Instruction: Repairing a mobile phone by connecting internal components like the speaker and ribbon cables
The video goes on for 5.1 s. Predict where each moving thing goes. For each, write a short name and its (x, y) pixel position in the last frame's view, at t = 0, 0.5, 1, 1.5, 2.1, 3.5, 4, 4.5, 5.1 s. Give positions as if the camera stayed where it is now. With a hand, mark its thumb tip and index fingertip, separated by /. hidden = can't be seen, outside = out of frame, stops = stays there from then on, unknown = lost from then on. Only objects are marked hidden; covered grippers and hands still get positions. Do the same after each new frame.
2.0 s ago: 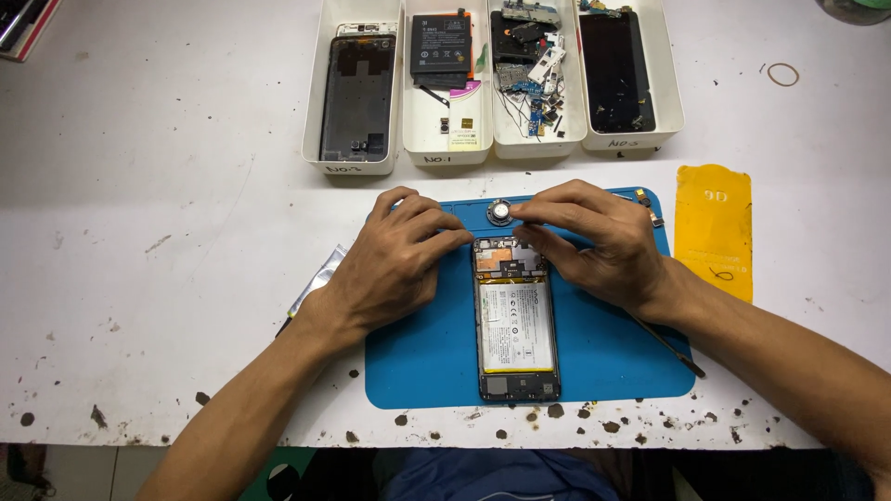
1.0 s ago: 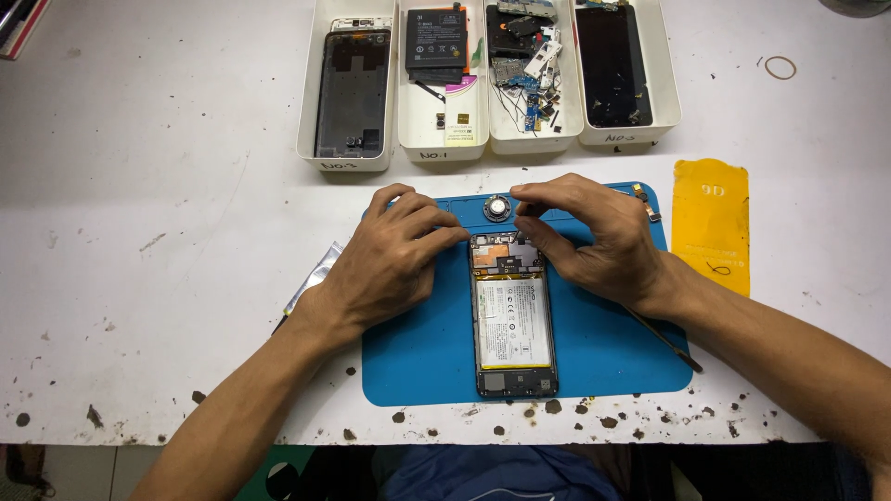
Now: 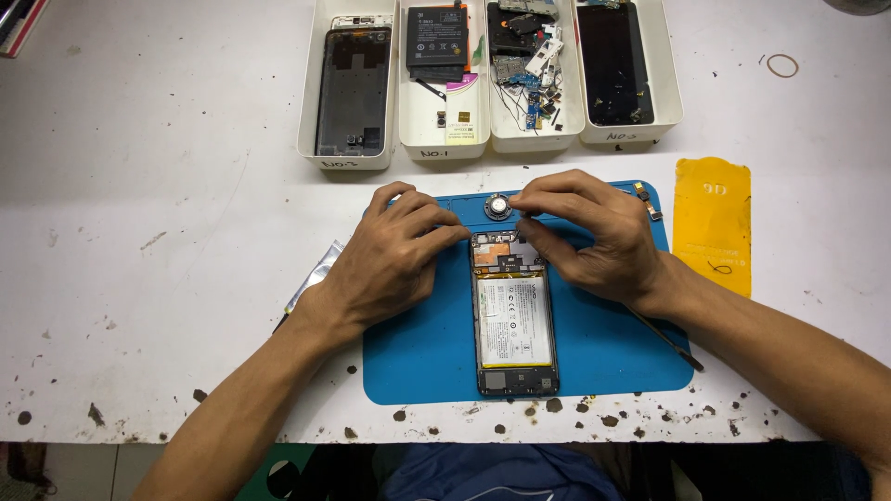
left hand: (439, 233)/(467, 236) (440, 232)/(464, 238) (444, 260)/(490, 266) stops

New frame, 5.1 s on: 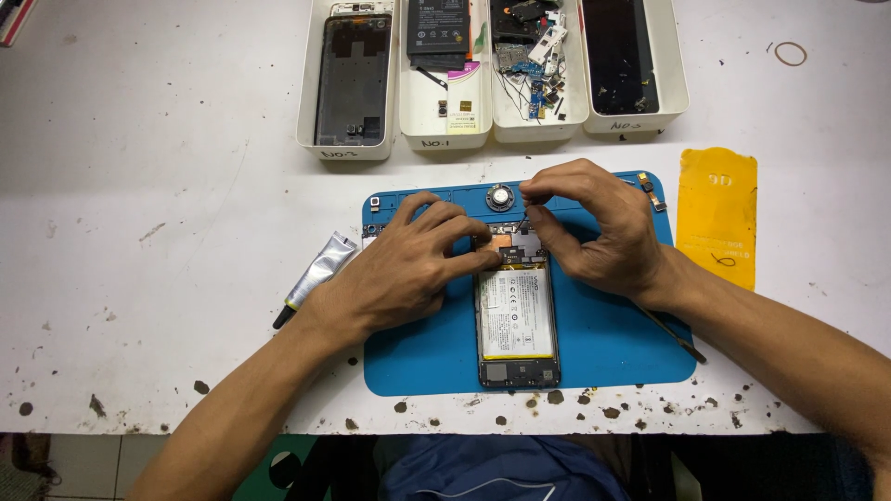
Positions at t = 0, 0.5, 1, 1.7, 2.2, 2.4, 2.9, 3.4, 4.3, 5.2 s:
small black precision screwdriver: (530, 205) (531, 191) (492, 196) (473, 198) (529, 173) (559, 159) (549, 193) (532, 200) (538, 195) (543, 195)
left hand: (441, 254)/(494, 260) (416, 220)/(462, 225) (377, 190)/(425, 193) (385, 196)/(431, 205) (393, 208)/(429, 190) (390, 201)/(427, 179) (438, 212)/(493, 212) (445, 212)/(497, 218) (436, 216)/(495, 215) (445, 216)/(496, 215)
right hand: (528, 204)/(523, 184) (536, 189)/(535, 173) (507, 193)/(509, 187) (485, 196)/(486, 193) (547, 174)/(557, 160) (584, 173)/(587, 159) (573, 195)/(567, 187) (558, 205)/(551, 200) (564, 200)/(555, 193) (566, 198)/(559, 190)

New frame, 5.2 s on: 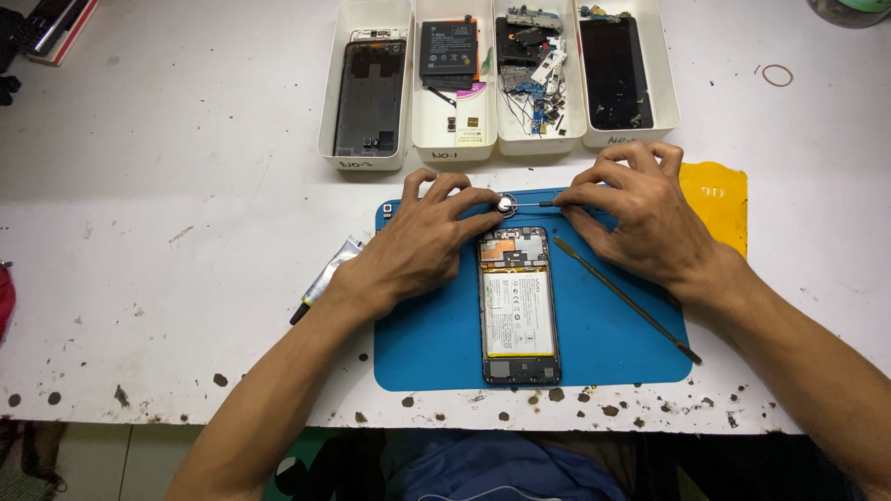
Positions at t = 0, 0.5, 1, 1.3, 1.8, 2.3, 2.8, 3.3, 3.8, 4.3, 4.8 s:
small black precision screwdriver: (546, 205) (543, 205) (525, 206) (543, 205) (543, 207) (538, 208) (533, 205) (547, 204) (543, 202) (525, 206) (546, 206)
right hand: (567, 207)/(561, 199) (562, 205)/(555, 201) (538, 207)/(530, 199) (561, 210)/(556, 198) (566, 216)/(553, 204) (562, 213)/(550, 204) (548, 210)/(540, 199) (565, 203)/(558, 194) (560, 198)/(554, 190) (546, 208)/(533, 205) (570, 213)/(559, 204)

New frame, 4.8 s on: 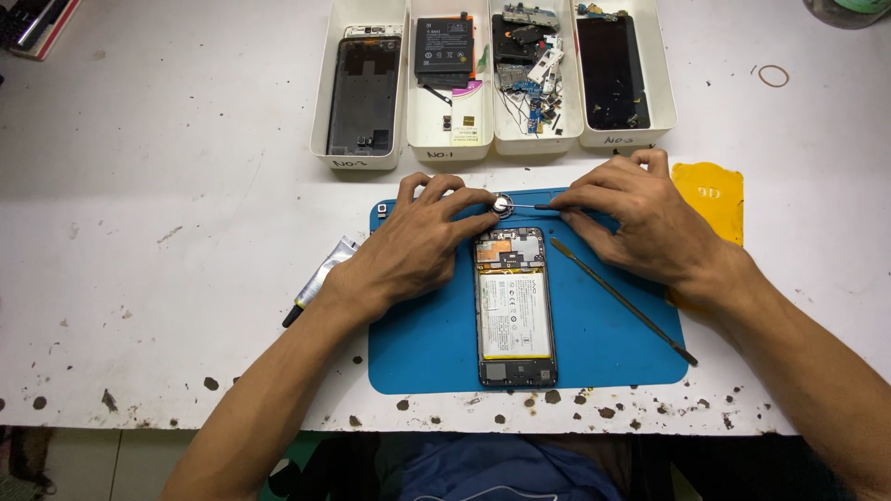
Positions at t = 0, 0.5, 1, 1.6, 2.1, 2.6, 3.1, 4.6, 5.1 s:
small black precision screwdriver: (542, 207) (541, 206) (540, 207) (527, 204) (545, 199) (535, 205) (535, 201) (520, 206) (544, 202)
right hand: (566, 214)/(555, 205) (561, 212)/(552, 199) (562, 216)/(547, 200) (543, 206)/(535, 193) (559, 202)/(551, 190) (552, 208)/(543, 198) (548, 202)/(541, 191) (543, 209)/(530, 206) (568, 204)/(557, 197)

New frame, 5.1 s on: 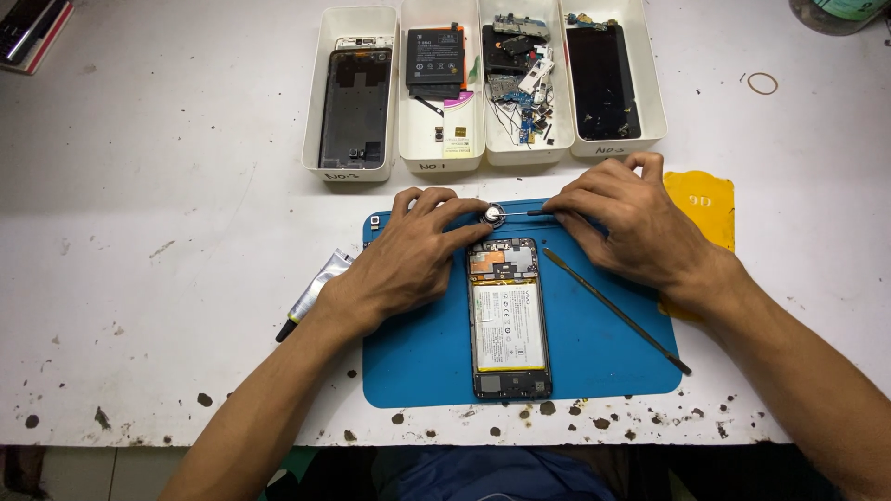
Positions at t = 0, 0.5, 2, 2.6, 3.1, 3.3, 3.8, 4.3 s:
small black precision screwdriver: (536, 213) (537, 213) (530, 212) (534, 213) (505, 219) (520, 216) (547, 205) (576, 220)
left hand: (436, 243)/(493, 230) (437, 243)/(494, 229) (437, 246)/(493, 230) (437, 244)/(492, 231) (437, 244)/(493, 230) (438, 243)/(493, 229) (457, 258)/(493, 224) (456, 257)/(492, 225)
right hand: (560, 215)/(549, 208) (558, 217)/(548, 207) (547, 216)/(544, 207) (550, 217)/(547, 208) (520, 219)/(516, 213) (537, 218)/(534, 210) (575, 215)/(564, 191) (578, 217)/(573, 190)

